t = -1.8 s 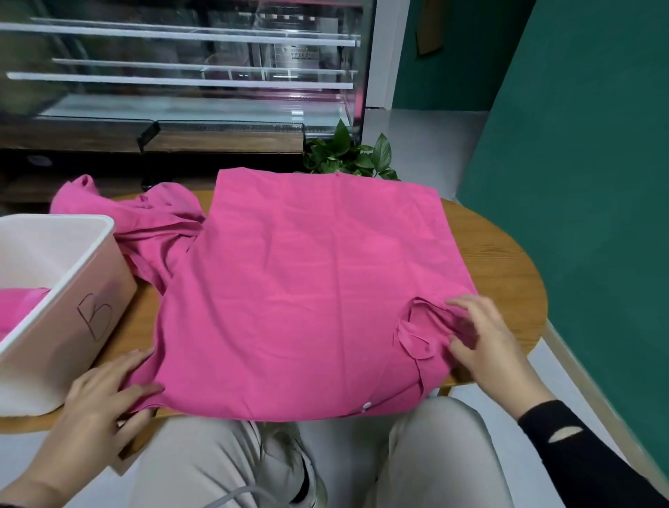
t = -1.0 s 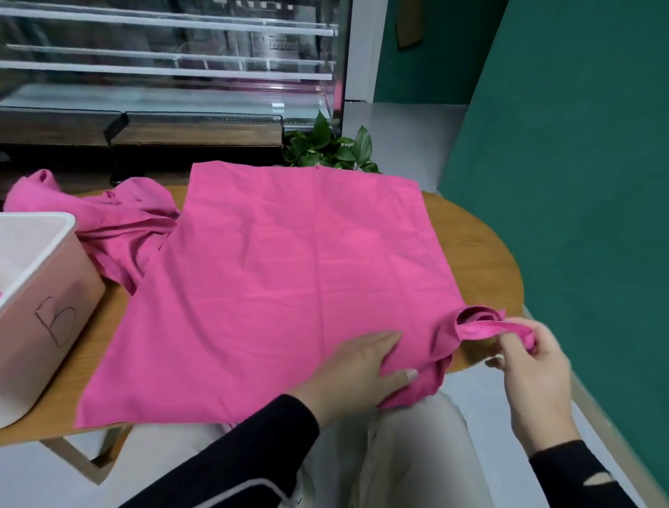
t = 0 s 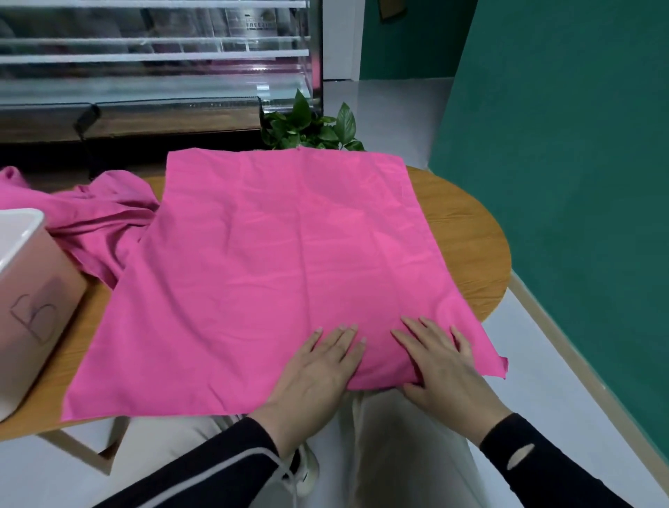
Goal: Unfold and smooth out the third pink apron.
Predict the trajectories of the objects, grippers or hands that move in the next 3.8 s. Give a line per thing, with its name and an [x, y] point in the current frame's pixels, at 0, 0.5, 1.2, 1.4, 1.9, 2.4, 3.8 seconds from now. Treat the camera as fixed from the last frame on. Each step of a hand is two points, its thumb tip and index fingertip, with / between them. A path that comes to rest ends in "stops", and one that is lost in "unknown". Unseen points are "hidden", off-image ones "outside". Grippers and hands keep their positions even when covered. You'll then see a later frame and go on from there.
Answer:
pink apron with snap buttons: [287, 281] [286, 278] [289, 258] [290, 257] [289, 273] [299, 260] [295, 265]
left hand: [331, 391]/[354, 345] [326, 374]/[345, 357] [205, 344]/[215, 320] [164, 346]/[181, 331] [158, 285]/[148, 294] [198, 265]/[199, 266] [191, 260]/[191, 253]
right hand: [396, 392]/[391, 331] [373, 374]/[356, 343] [392, 317]/[402, 325] [400, 314]/[408, 326] [413, 271]/[412, 280] [364, 247]/[353, 250] [340, 225]/[341, 227]

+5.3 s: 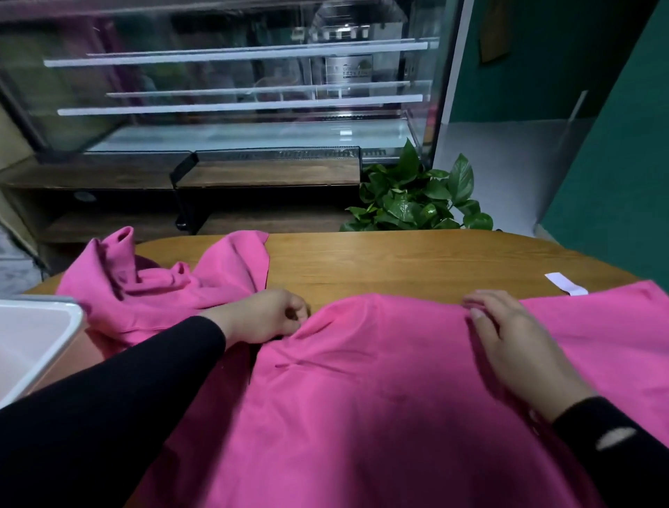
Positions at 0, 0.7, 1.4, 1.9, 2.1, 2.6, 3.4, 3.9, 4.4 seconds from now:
pink apron with snap buttons: [402, 403] [414, 386] [415, 368] [405, 371] [406, 373] [402, 367] [400, 368] [404, 366] [405, 362]
left hand: [294, 328]/[297, 331] [326, 308]/[310, 309] [297, 265]/[291, 264] [318, 276]/[303, 308] [306, 290]/[312, 301] [314, 245]/[311, 254] [286, 260]/[288, 267] [322, 251]/[328, 247] [318, 266]/[309, 268]
right hand: [473, 313]/[462, 304] [479, 319]/[467, 290] [509, 268]/[502, 264] [489, 293]/[487, 291] [489, 294]/[488, 294] [482, 297]/[484, 295] [484, 292]/[483, 298] [489, 285]/[486, 274] [485, 282]/[486, 291]

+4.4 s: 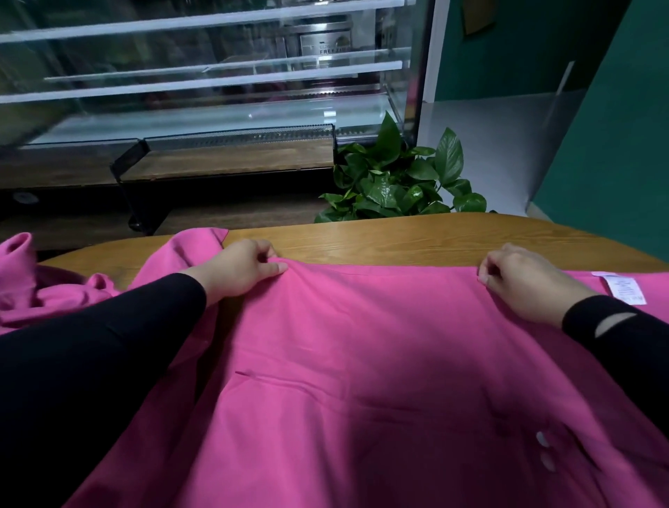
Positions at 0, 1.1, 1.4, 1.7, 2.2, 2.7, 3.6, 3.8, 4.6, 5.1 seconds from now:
pink apron with snap buttons: [392, 377] [412, 446] [410, 440] [399, 411] [373, 378] [370, 354] [437, 389] [436, 401] [495, 396] [522, 371]
left hand: [284, 266]/[274, 270] [254, 392]/[233, 384] [235, 320]/[218, 344] [254, 316]/[256, 336] [259, 259]/[253, 284] [271, 235]/[262, 257] [372, 338]/[358, 296] [357, 356]/[344, 307] [586, 320]/[551, 277] [593, 290]/[562, 291]
right hand: [482, 274]/[484, 285] [463, 458]/[464, 412] [440, 412]/[491, 409] [427, 337]/[461, 352] [421, 282]/[438, 301] [419, 250]/[429, 265] [537, 279]/[548, 309] [640, 328]/[596, 328] outside outside

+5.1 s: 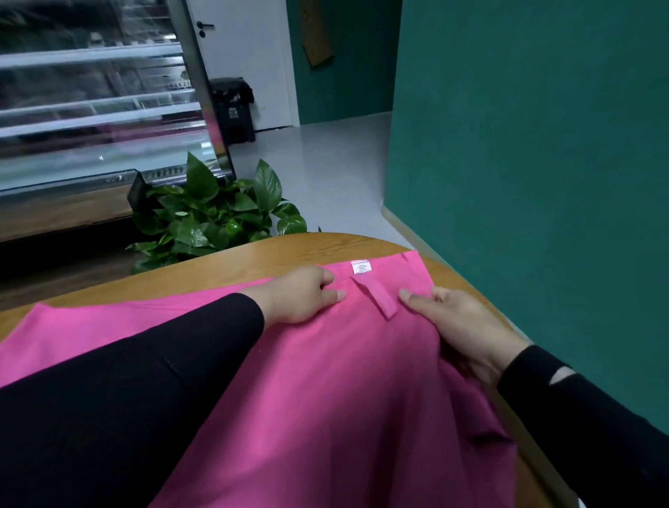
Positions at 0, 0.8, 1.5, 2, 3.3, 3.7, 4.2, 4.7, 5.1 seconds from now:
pink apron with snap buttons: [293, 382] [307, 398] [273, 371] [271, 369] [321, 385] [339, 365] [367, 366] [349, 369] [294, 374]
left hand: [345, 292]/[321, 299] [390, 318]/[386, 310] [372, 323]/[362, 307] [372, 323]/[365, 306] [388, 252]/[378, 243] [398, 279]/[382, 271] [380, 248]/[388, 247] [324, 338]/[339, 313] [262, 402]/[274, 346]
right hand: [401, 293]/[399, 312] [430, 285]/[429, 293] [450, 387]/[431, 385] [460, 383]/[454, 411] [401, 397]/[405, 365] [396, 414]/[399, 370] [370, 465]/[380, 406] [418, 426]/[409, 371] [319, 421]/[330, 383]

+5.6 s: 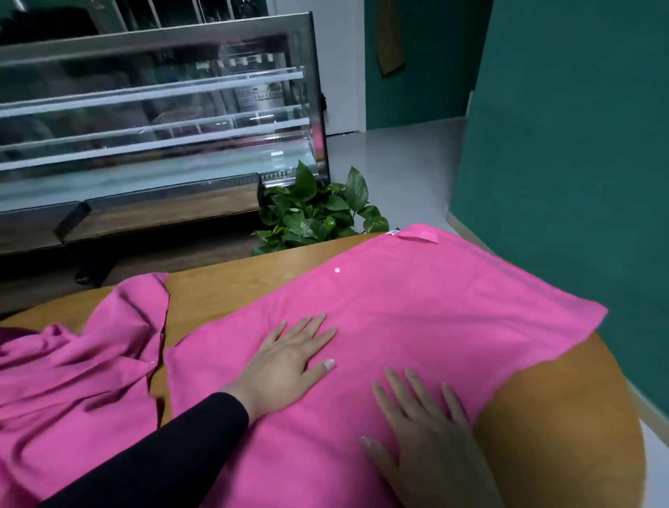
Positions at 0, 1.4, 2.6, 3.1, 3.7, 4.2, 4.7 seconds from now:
pink apron with snap buttons: [366, 351] [341, 420] [380, 475] [370, 495] [373, 469] hidden hidden
left hand: [333, 360]/[336, 324] outside/[207, 480] outside outside outside unknown
right hand: [365, 450]/[378, 404] outside outside outside outside/[556, 492] unknown

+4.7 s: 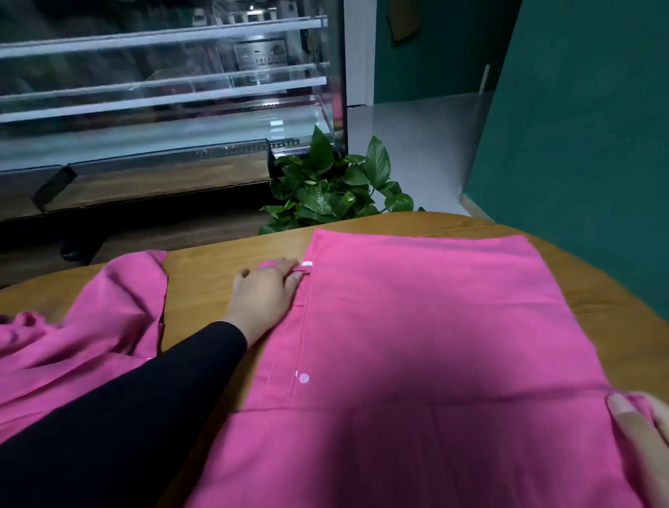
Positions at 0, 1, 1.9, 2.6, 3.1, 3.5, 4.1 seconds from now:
pink apron with snap buttons: hidden hidden hidden hidden [450, 427] [461, 423] [493, 485]

